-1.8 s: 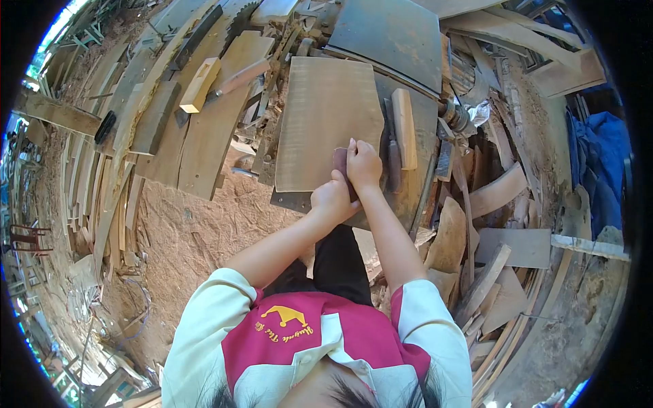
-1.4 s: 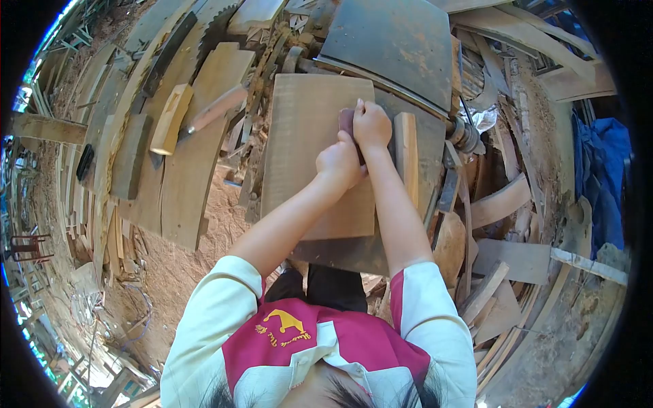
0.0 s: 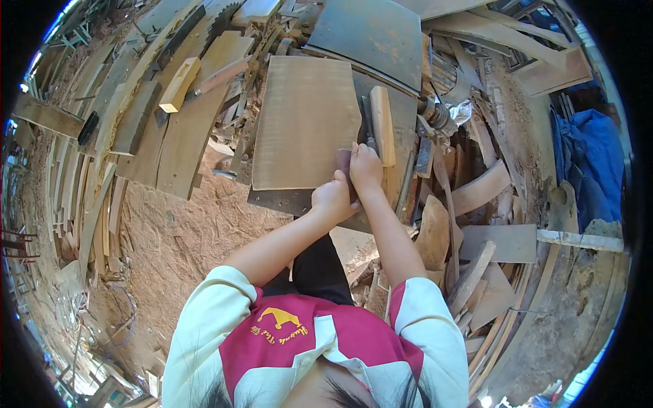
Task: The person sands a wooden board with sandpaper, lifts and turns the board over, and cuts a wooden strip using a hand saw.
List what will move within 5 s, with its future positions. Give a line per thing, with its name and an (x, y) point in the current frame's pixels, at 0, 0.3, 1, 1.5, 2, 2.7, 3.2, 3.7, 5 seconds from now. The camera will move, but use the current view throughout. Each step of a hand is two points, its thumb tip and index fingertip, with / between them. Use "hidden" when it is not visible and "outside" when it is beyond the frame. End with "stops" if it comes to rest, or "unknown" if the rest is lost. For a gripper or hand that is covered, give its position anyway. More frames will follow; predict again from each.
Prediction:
sanding block wrapped in maroon sandpaper: (346, 169) (347, 145) (343, 57) (333, 136) (322, 160) (322, 51) (317, 94) (302, 168) (307, 69)
left hand: (361, 202)/(337, 183) (365, 177)/(339, 159) (360, 78)/(338, 67) (349, 165)/(322, 149) (342, 192)/(313, 174) (341, 71)/(317, 61) (334, 115)/(312, 106) (322, 200)/(296, 185) (317, 90)/(299, 82)
right hand: (354, 143)/(358, 153) (356, 119)/(358, 130) (349, 39)/(351, 50) (339, 111)/(343, 120) (330, 131)/(333, 141) (328, 36)/(330, 44) (321, 73)/(327, 79) (308, 140)/(315, 148) (310, 50)/(316, 57)

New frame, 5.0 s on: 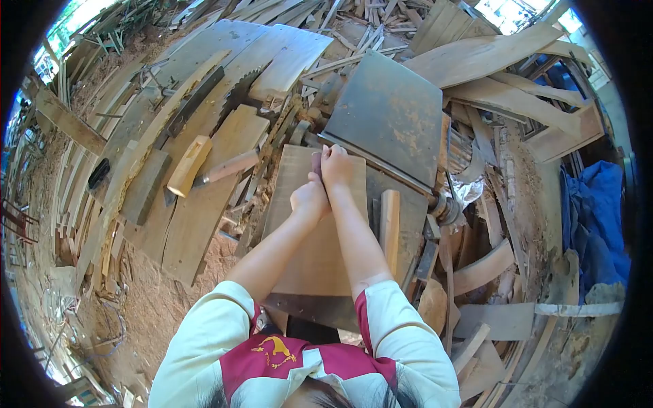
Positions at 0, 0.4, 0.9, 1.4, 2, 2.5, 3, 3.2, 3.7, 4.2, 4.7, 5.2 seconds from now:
sanding block wrapped in maroon sandpaper: (319, 169) (293, 260) (290, 265) (302, 178) (308, 146) (279, 237) (269, 277) (270, 253) (286, 164) (297, 159) (297, 269) (307, 231)
left hand: (327, 197)/(310, 185) (309, 288)/(285, 273) (309, 299)/(283, 281) (315, 203)/(294, 194) (323, 170)/(301, 161) (299, 266)/(271, 251) (288, 307)/(261, 289) (290, 284)/(263, 269) (302, 190)/(277, 178) (312, 188)/(288, 173) (312, 300)/(286, 285) (320, 261)/(300, 248)
right hand: (325, 146)/(330, 153) (302, 235)/(309, 240) (299, 240)/(304, 245) (310, 153)/(314, 159) (315, 125)/(320, 132) (287, 211)/(292, 215) (275, 250)/(280, 253) (279, 226)/(283, 230) (296, 141)/(299, 148) (305, 137)/(310, 143) (307, 243)/(311, 246) (320, 206)/(323, 212)

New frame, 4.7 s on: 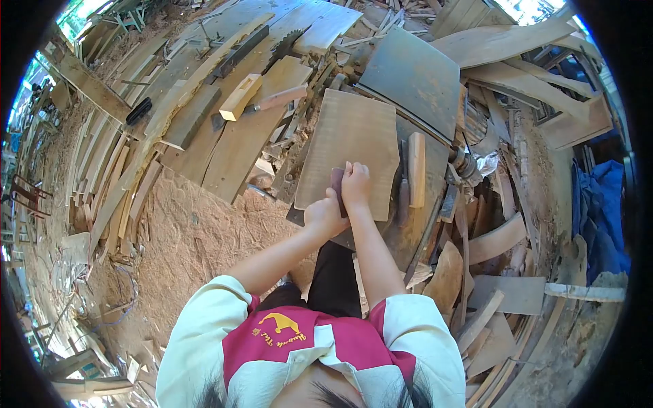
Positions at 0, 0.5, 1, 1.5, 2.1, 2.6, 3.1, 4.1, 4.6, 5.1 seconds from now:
sanding block wrapped in maroon sandpaper: (338, 187) (348, 155) (364, 91) (366, 104) (357, 198) (368, 157) (383, 104) (378, 200) (381, 147) (382, 94)
left hand: (352, 215)/(328, 201) (359, 180)/(342, 168) (372, 109)/(360, 100) (373, 126)/(359, 115) (367, 224)/(349, 212) (376, 184)/(362, 170) (390, 125)/(377, 113) (386, 232)/(370, 213) (391, 174)/(378, 159) (389, 116)/(378, 103)
right hand: (348, 163)/(350, 169) (360, 134)/(360, 141) (373, 76)/(374, 83) (374, 90)/(375, 96) (372, 176)/(372, 183) (380, 138)/(381, 146) (393, 91)/(393, 97) (393, 180)/(394, 188) (394, 129)/(393, 137) (392, 82)/(391, 88)

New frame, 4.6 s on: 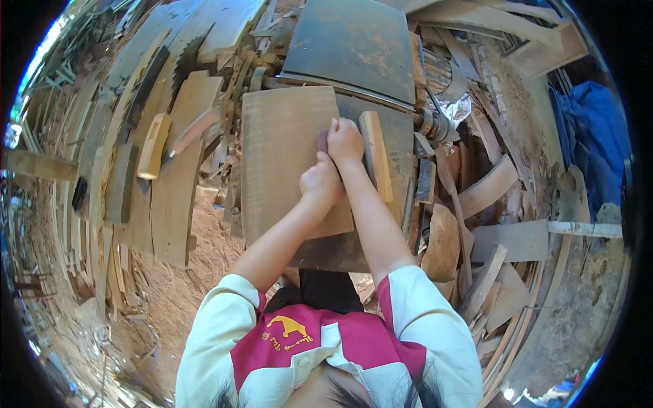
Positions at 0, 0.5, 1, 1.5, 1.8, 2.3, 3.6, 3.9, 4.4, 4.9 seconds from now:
sanding block wrapped in maroon sandpaper: (323, 148) (312, 77) (304, 147) (301, 217) (299, 203) (290, 109) (282, 231) (278, 212) (268, 116) (270, 92)
left hand: (342, 178)/(323, 165) (325, 102)/(308, 90) (324, 174)/(301, 165) (321, 249)/(295, 239) (320, 234)/(295, 223) (304, 135)/(284, 124) (306, 261)/(277, 250) (304, 243)/(275, 232) (287, 139)/(265, 134) (291, 111)/(266, 108)
right hand: (334, 120)/(336, 128) (320, 58)/(322, 65) (314, 119)/(318, 125) (312, 187)/(317, 191) (307, 172)/(313, 178) (299, 83)/(303, 90) (289, 201)/(295, 205) (284, 182)/(290, 188) (275, 91)/(279, 97) (276, 68)/(280, 75)

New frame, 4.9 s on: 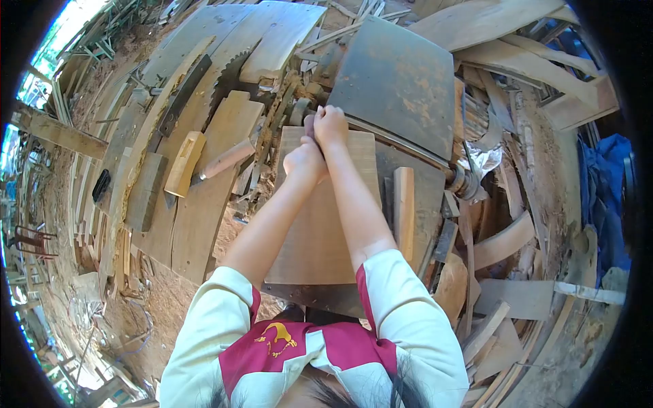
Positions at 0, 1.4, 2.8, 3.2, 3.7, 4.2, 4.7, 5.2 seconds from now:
sanding block wrapped in maroon sandpaper: (311, 132) (281, 209) (273, 265) (277, 253) (297, 134) (307, 146) (314, 273) (323, 205)
left hand: (330, 158)/(305, 149) (298, 240)/(273, 226) (295, 295)/(269, 281) (294, 282)/(270, 268) (310, 163)/(291, 150) (323, 174)/(302, 163) (334, 304)/(308, 288) (339, 238)/(317, 223)
right hand: (320, 107)/(324, 114) (289, 181)/(296, 186) (281, 239)/(289, 243) (284, 226)/(292, 230) (307, 110)/(313, 116) (318, 122)/(322, 125) (326, 248)/(329, 250) (335, 178)/(339, 183)

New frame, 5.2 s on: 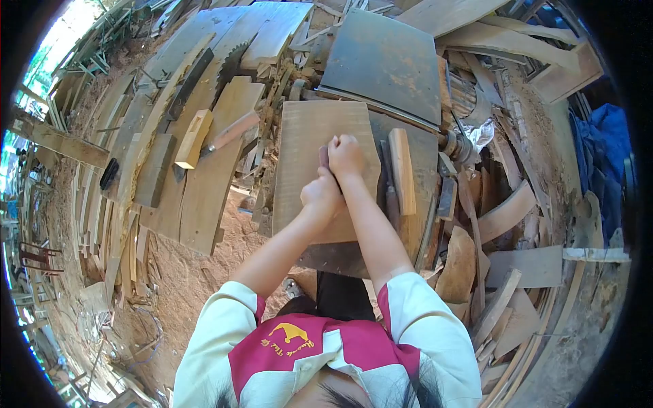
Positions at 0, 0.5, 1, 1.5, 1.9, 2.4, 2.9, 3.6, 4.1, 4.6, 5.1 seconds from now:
sanding block wrapped in maroon sandpaper: (325, 163) (322, 94) (337, 160) (347, 220) (350, 168) (349, 99) (345, 187) (194, 205) (179, 201) stops
wide wooden board with notched edge: (325, 169) (325, 169) (325, 169) (325, 169) (325, 169) (325, 169) (325, 169) (325, 169) (325, 169) (322, 170) (327, 155)
left hand: (344, 192)/(321, 180) (337, 112)/(319, 103) (349, 185)/(332, 178) (361, 258)/(340, 240) (364, 199)/(345, 184) (362, 118)/(346, 108) (356, 217)/(332, 198) (207, 231)/(189, 226) (195, 225)/(166, 200) (267, 194)/(263, 211) (264, 163)/(293, 170)
right hand: (335, 138)/(338, 144) (331, 73)/(333, 79) (346, 135)/(349, 140) (360, 196)/(362, 203) (361, 144)/(363, 151) (359, 78)/(361, 86) (355, 158)/(359, 166) (402, 263)/(409, 261) (376, 228)/(378, 223) (374, 200)/(367, 220) (403, 164)/(372, 173)

